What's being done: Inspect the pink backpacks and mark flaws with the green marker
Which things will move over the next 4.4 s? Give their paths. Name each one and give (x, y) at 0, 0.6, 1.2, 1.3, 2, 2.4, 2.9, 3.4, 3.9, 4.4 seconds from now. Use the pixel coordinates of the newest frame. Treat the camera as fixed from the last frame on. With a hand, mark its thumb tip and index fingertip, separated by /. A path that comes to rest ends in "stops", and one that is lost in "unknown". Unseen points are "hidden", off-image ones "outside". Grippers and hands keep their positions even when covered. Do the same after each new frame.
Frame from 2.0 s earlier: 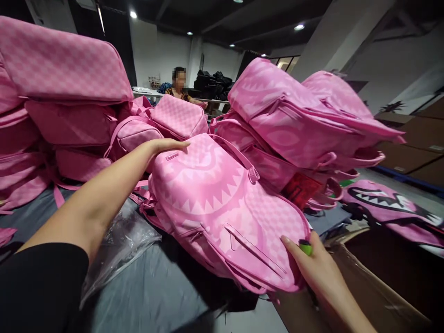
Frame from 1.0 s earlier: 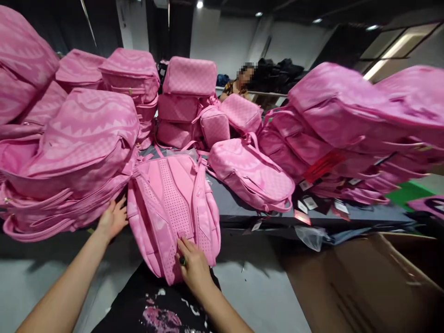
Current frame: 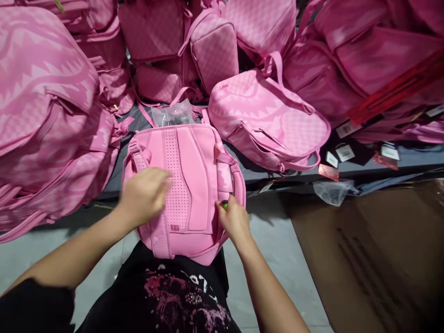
pink shark-print backpack: (180, 190) (178, 192) (176, 182) (175, 178) (174, 177) (176, 176) (178, 177) (179, 175) (186, 205) (189, 202)
green marker: (224, 205) (223, 212) (231, 185) (233, 187) (226, 187) (226, 185) (223, 186) (227, 203) (210, 189) (203, 192)
left hand: (167, 181)/(170, 176) (203, 146)/(194, 140) (202, 175)/(202, 175) (202, 174)/(201, 178) (202, 172)/(201, 179) (203, 172)/(201, 178) (204, 170)/(203, 178) (204, 177)/(201, 174) (190, 162)/(197, 156) (190, 170)/(199, 147)
right hand: (220, 205)/(224, 205) (218, 207)/(220, 206) (224, 180)/(224, 176) (217, 180)/(220, 182) (212, 182)/(213, 183) (212, 180)/(213, 182) (211, 181)/(212, 182) (212, 198)/(215, 183) (198, 186)/(196, 181) (191, 193)/(191, 188)

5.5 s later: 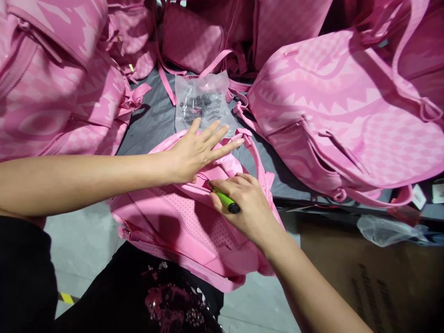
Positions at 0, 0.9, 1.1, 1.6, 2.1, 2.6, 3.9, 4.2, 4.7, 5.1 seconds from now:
pink shark-print backpack: (196, 211) (195, 211) (197, 211) (195, 211) (197, 211) (196, 212) (199, 218) stops
green marker: (224, 198) (216, 192) (215, 193) (210, 191) (211, 191) (212, 192) (195, 194) (183, 194) (172, 184) (169, 183)
left hand: (199, 174)/(239, 142) (198, 165)/(221, 134) (199, 164)/(221, 134) (199, 161)/(219, 135) (199, 162)/(219, 135) (198, 162)/(219, 135) (160, 167)/(188, 129) (158, 162)/(185, 126) stops
right hand: (213, 193)/(210, 191) (205, 189)/(200, 183) (203, 189)/(199, 181) (201, 188)/(197, 180) (201, 188)/(196, 179) (201, 188)/(196, 177) (187, 192)/(182, 182) (174, 194)/(167, 184) (164, 183)/(159, 172) (161, 182)/(158, 171)

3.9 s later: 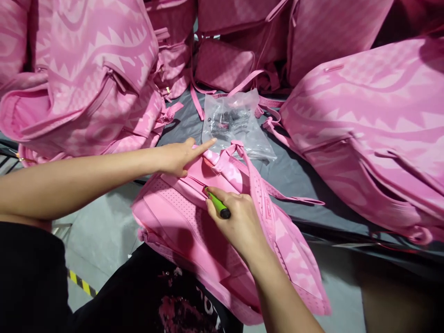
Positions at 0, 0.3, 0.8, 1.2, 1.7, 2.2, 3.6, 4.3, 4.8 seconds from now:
pink shark-print backpack: (219, 231) (218, 227) (215, 222) (207, 220) (204, 217) (206, 214) (204, 212) (206, 215) (221, 182)
green marker: (217, 203) (206, 201) (196, 191) (193, 189) (194, 186) (197, 188) (196, 188) (252, 159) (241, 164)
clear plastic bag of tags: (234, 124) (234, 124) (234, 124) (234, 124) (234, 124) (234, 124) (234, 124) (234, 124) (228, 132)
left hand: (186, 173)/(215, 141) (184, 169)/(213, 139) (186, 168)/(213, 141) (187, 169)/(212, 142) (186, 167)/(211, 144) (187, 168)/(211, 145) (186, 167)/(211, 145) (179, 170)/(204, 149) (227, 101)/(225, 84)
right hand: (209, 200)/(205, 190) (196, 200)/(191, 190) (188, 188)/(185, 178) (186, 187)/(184, 177) (189, 187)/(188, 181) (191, 190)/(184, 180) (191, 187)/(187, 179) (258, 162)/(253, 151) (243, 158)/(239, 157)

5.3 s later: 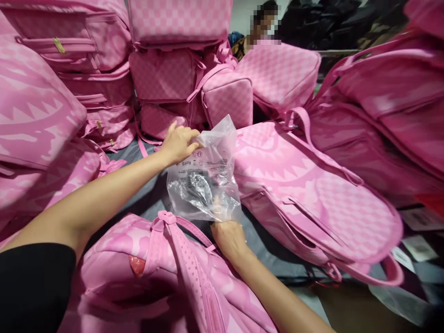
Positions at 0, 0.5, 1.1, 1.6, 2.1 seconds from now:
pink shark-print backpack: (163, 282) (163, 282) (163, 282) outside outside
green marker: (213, 223) (237, 231) (234, 230) (219, 221) outside
small black card: hidden (198, 223) (198, 223) (210, 224) outside
left hand: (199, 145)/(199, 139) (190, 196)/(194, 185) (189, 207)/(202, 190) (159, 265)/(177, 233) outside/(116, 304)

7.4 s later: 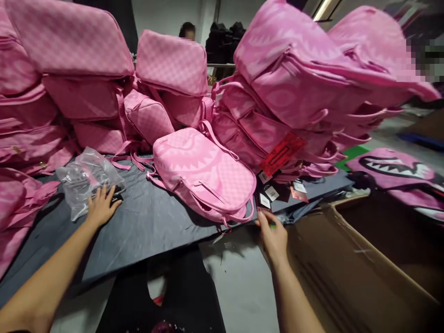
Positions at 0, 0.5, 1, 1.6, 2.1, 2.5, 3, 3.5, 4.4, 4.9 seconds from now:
pink shark-print backpack: (203, 174) (203, 175) (150, 240) (148, 242) (146, 249) (148, 250) (149, 241) (147, 234) (166, 223) (161, 218)
green marker: (271, 223) (245, 227) (217, 233) (186, 241) (197, 228) (200, 238) (228, 234) (206, 228) (197, 217) (187, 231)
left hand: (119, 200)/(113, 187) (181, 200)/(175, 180) (96, 276)/(99, 251) (104, 271)/(87, 260) (123, 284)/(121, 261) (190, 228)/(179, 217) (175, 226)/(170, 210) (172, 219)/(169, 222) (173, 216)/(176, 216) (170, 217)/(172, 219)
right hand: (255, 212)/(255, 213) (246, 190)/(240, 196) outside/(139, 313) (180, 235)/(184, 223) (189, 232)/(194, 228) (194, 237)/(200, 233) (208, 223)/(205, 219) (187, 222)/(193, 224) (181, 220)/(189, 215) unknown

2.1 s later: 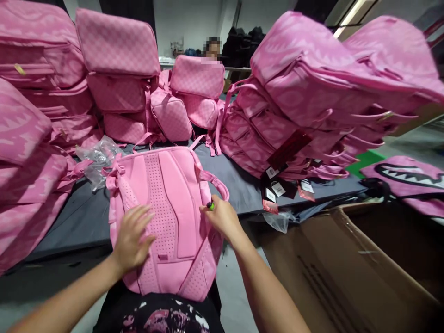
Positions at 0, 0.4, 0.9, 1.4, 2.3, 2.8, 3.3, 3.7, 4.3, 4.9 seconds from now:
pink shark-print backpack: (164, 222) (165, 225) (167, 218) (165, 212) (180, 207) (176, 202) (176, 232) (178, 235) (174, 231) (174, 227)
green marker: (210, 206) (212, 216) (238, 207) (219, 203) (210, 198) (202, 206) (192, 216) (181, 228) (189, 200) (187, 198)
left hand: (153, 234)/(154, 215) (204, 205)/(195, 197) (191, 203)/(187, 191) (190, 197)/(186, 200) (190, 195)/(192, 198) (187, 195)/(189, 197) (178, 209)/(180, 208) (167, 189)/(173, 166) (174, 183)/(186, 166) (174, 184)/(183, 168)
right hand: (203, 209)/(208, 207) (207, 214)/(212, 213) (221, 197)/(218, 198) (203, 198)/(207, 202) (197, 199)/(203, 198) unknown

